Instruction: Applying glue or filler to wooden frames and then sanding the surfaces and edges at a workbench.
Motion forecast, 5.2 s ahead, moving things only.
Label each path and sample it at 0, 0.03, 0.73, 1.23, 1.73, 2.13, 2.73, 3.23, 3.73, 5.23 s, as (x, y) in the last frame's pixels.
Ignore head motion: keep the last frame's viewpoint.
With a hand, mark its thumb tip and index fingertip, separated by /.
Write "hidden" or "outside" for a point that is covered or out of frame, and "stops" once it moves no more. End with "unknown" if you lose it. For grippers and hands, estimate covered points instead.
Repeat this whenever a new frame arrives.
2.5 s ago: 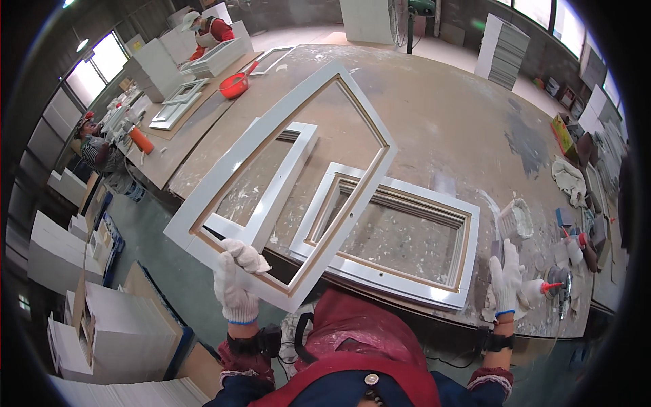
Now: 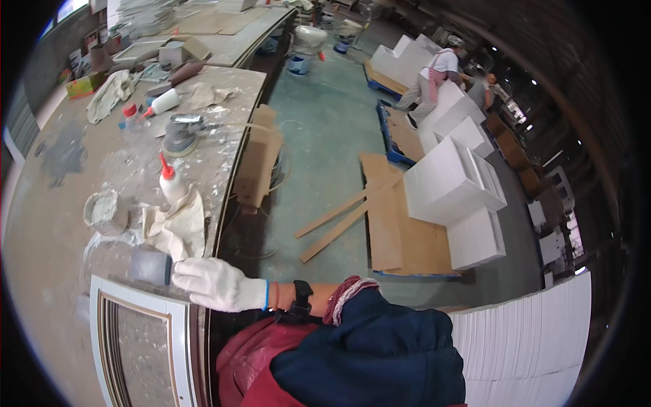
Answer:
white wooden frame: (142, 351) (142, 351) (142, 351) (155, 365) (164, 371) (170, 365) (158, 355) (178, 364) (155, 360) (144, 346)
gray-blue sanding sponge: (151, 267) (151, 267) (151, 267) (151, 267) (151, 267) (151, 267) (129, 271) (110, 274) (133, 265) (160, 351)
right hand: (195, 297)/(176, 280) (195, 298)/(175, 281) (198, 302)/(178, 291) (201, 303)/(180, 287) (216, 302)/(196, 283) (191, 273)/(170, 259) (152, 276)/(130, 255) (132, 275)/(104, 260) (159, 265)/(125, 248) (174, 337)/(145, 340)

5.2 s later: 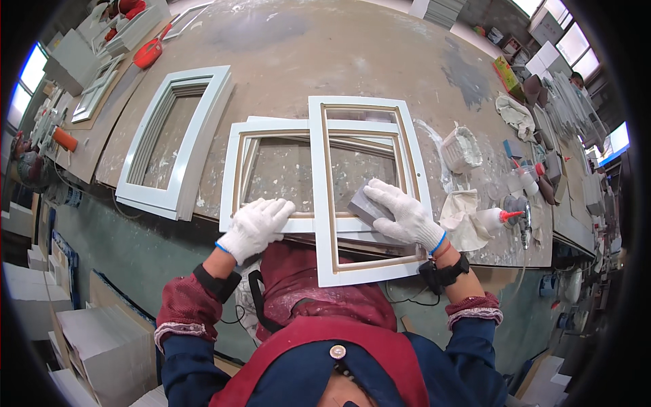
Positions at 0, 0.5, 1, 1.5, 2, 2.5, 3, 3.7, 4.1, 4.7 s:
white wooden frame: (366, 185) (368, 183) (385, 190) (383, 195) (384, 196) (382, 195) (377, 186) (368, 184) (370, 182) (366, 176)
gray-blue sanding sponge: (369, 206) (385, 187) (342, 188) (319, 161) (331, 173) (333, 166) (323, 157) (404, 192) (369, 255) (412, 259)
left hand: (281, 238)/(292, 206) (315, 227)/(339, 209) (392, 265)/(399, 257) (401, 266)/(400, 259) (400, 274)/(403, 264) (403, 271)/(407, 266) (400, 270)/(406, 265) (334, 224)/(355, 199) (327, 179)/(310, 169) (310, 149)/(290, 135)
right hand: (381, 221)/(372, 188) (392, 199)/(386, 169) (355, 201)/(347, 169) (334, 179)/(326, 152) (345, 190)/(336, 164) (343, 179)/(337, 158) (334, 175)/(329, 156) (418, 211)/(410, 180) (376, 287)/(371, 254) (414, 289)/(415, 260)

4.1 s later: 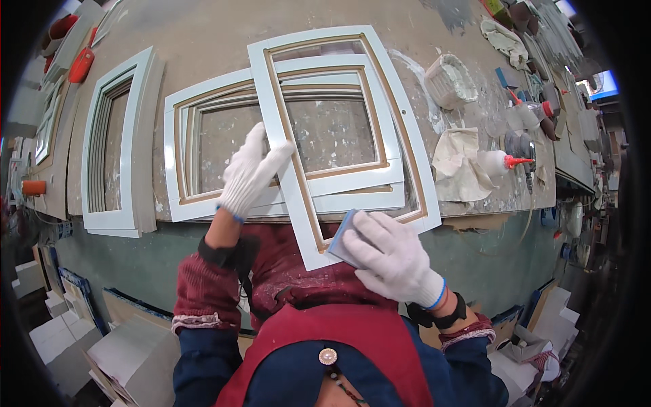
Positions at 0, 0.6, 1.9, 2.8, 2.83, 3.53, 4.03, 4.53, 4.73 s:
white wooden frame: (341, 137) (335, 131) (283, 127) (279, 100) (281, 99) (295, 104) (289, 104) stops
gray-blue sanding sponge: (349, 239) (404, 232) (330, 188) (293, 154) (290, 157) (258, 170) (256, 167) (268, 161) (256, 162)
left hand: (286, 144)/(266, 134) (255, 115)/(231, 102) (282, 222)/(297, 221) (213, 154)/(190, 157) (218, 154)/(190, 155) (232, 135)/(188, 128) (233, 129)/(193, 128) stops
right hand: (365, 269)/(352, 236) (411, 262)/(409, 233) (355, 202)/(325, 180) (322, 159)/(283, 136) (322, 160)/(282, 139) (293, 172)/(256, 175) (285, 171)/(253, 173) (294, 169)/(261, 168) (289, 178)/(257, 177)

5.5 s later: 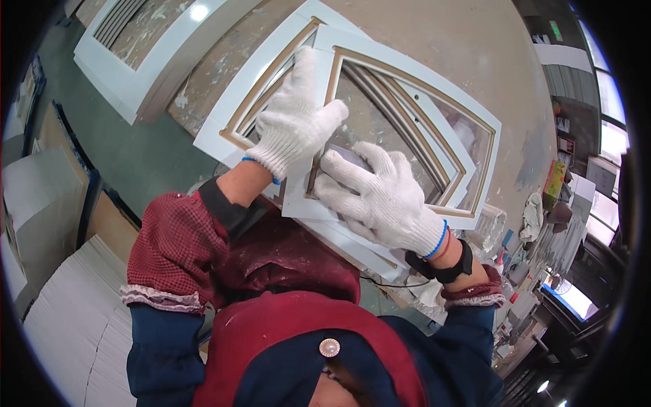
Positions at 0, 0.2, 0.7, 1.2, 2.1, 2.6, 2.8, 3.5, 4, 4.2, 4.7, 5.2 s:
white wooden frame: (399, 132) (398, 135) (402, 135) (410, 149) (414, 147) (405, 144) (405, 151) (412, 151) (406, 147) (408, 147) (423, 160) (535, 194)
gray-blue sanding sponge: (341, 169) (376, 176) (425, 192) (451, 246) (422, 219) (387, 207) (458, 189) (442, 249) stops
left hand: (337, 105)/(310, 58) (337, 110)/(303, 54) (333, 117)/(306, 54) (302, 214)/(303, 173) (323, 224)/(351, 199) (333, 217)/(359, 200) (331, 220)/(355, 199) (251, 217)/(254, 202) (253, 230)/(256, 216) (253, 228)/(257, 214) (257, 228)/(260, 214) (261, 239)/(282, 202)
right hand: (352, 207)/(330, 188) (374, 211)/(351, 193) (421, 228)/(415, 202) (436, 263)/(462, 244) (416, 241)/(437, 219) (396, 219)/(406, 197) (448, 200)/(464, 180) (424, 229)/(436, 208) (395, 195)/(397, 187) (385, 196)/(388, 187) (389, 202)/(399, 185) (549, 275)/(555, 237)

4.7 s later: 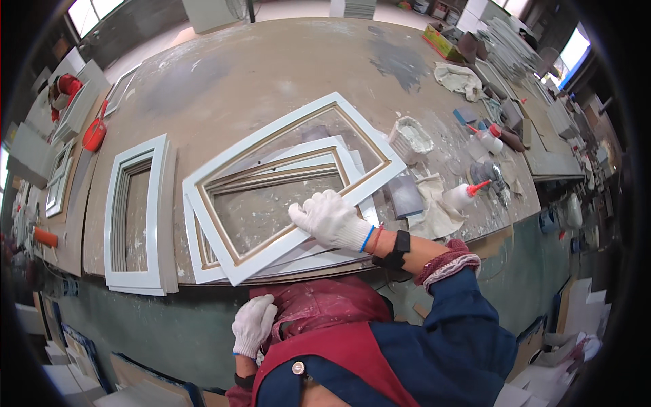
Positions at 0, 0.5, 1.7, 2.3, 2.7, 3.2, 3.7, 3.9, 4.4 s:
white wooden frame: (293, 183) (303, 116) (259, 243) (270, 229) (269, 232) (266, 224) (263, 227) (257, 229) (186, 221)
left hand: (273, 308)/(270, 300) (251, 300)/(260, 279) (262, 310)/(275, 301) (263, 316)/(272, 307) (262, 312)/(273, 303) (272, 285)/(286, 278) (271, 287)/(284, 277) (261, 286)/(275, 274) (193, 303)/(203, 286)
right hand: (308, 221)/(299, 208) (380, 103)/(351, 93) (348, 275)/(342, 279) stops

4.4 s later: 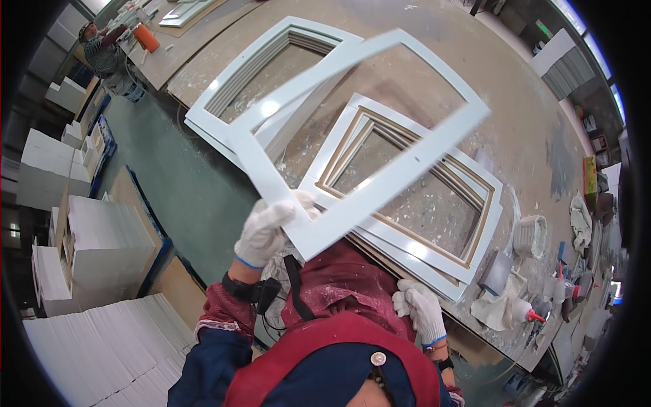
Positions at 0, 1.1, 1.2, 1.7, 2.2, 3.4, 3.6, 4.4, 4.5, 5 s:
white wooden frame: (356, 132) (268, 80) (271, 80) (276, 77) (280, 78) (303, 78) stops
white wooden frame: (405, 185) (405, 185) (405, 185) (405, 185) (405, 185) (398, 209) stops
gray-blue sanding sponge: (495, 272) (495, 272) (495, 272) (495, 272) (495, 272) (496, 271) (491, 271) (462, 194) (435, 167) (468, 205)
left hand: (286, 208)/(306, 197) (284, 128)/(262, 110) (288, 129)/(267, 116) (272, 129)/(257, 115) (276, 129)/(254, 114) (322, 177)/(306, 142) (326, 170)/(312, 136) (339, 169)/(325, 147) (340, 169)/(324, 149) (346, 168)/(326, 148)
right hand: (411, 291)/(401, 287) (408, 287)/(396, 285) (409, 289)/(397, 286) (408, 290)/(394, 285) (451, 298)/(449, 283) (486, 281)/(510, 264) (483, 273)/(506, 257) (465, 213)/(457, 193) (441, 193)/(429, 173) (472, 217)/(459, 199)

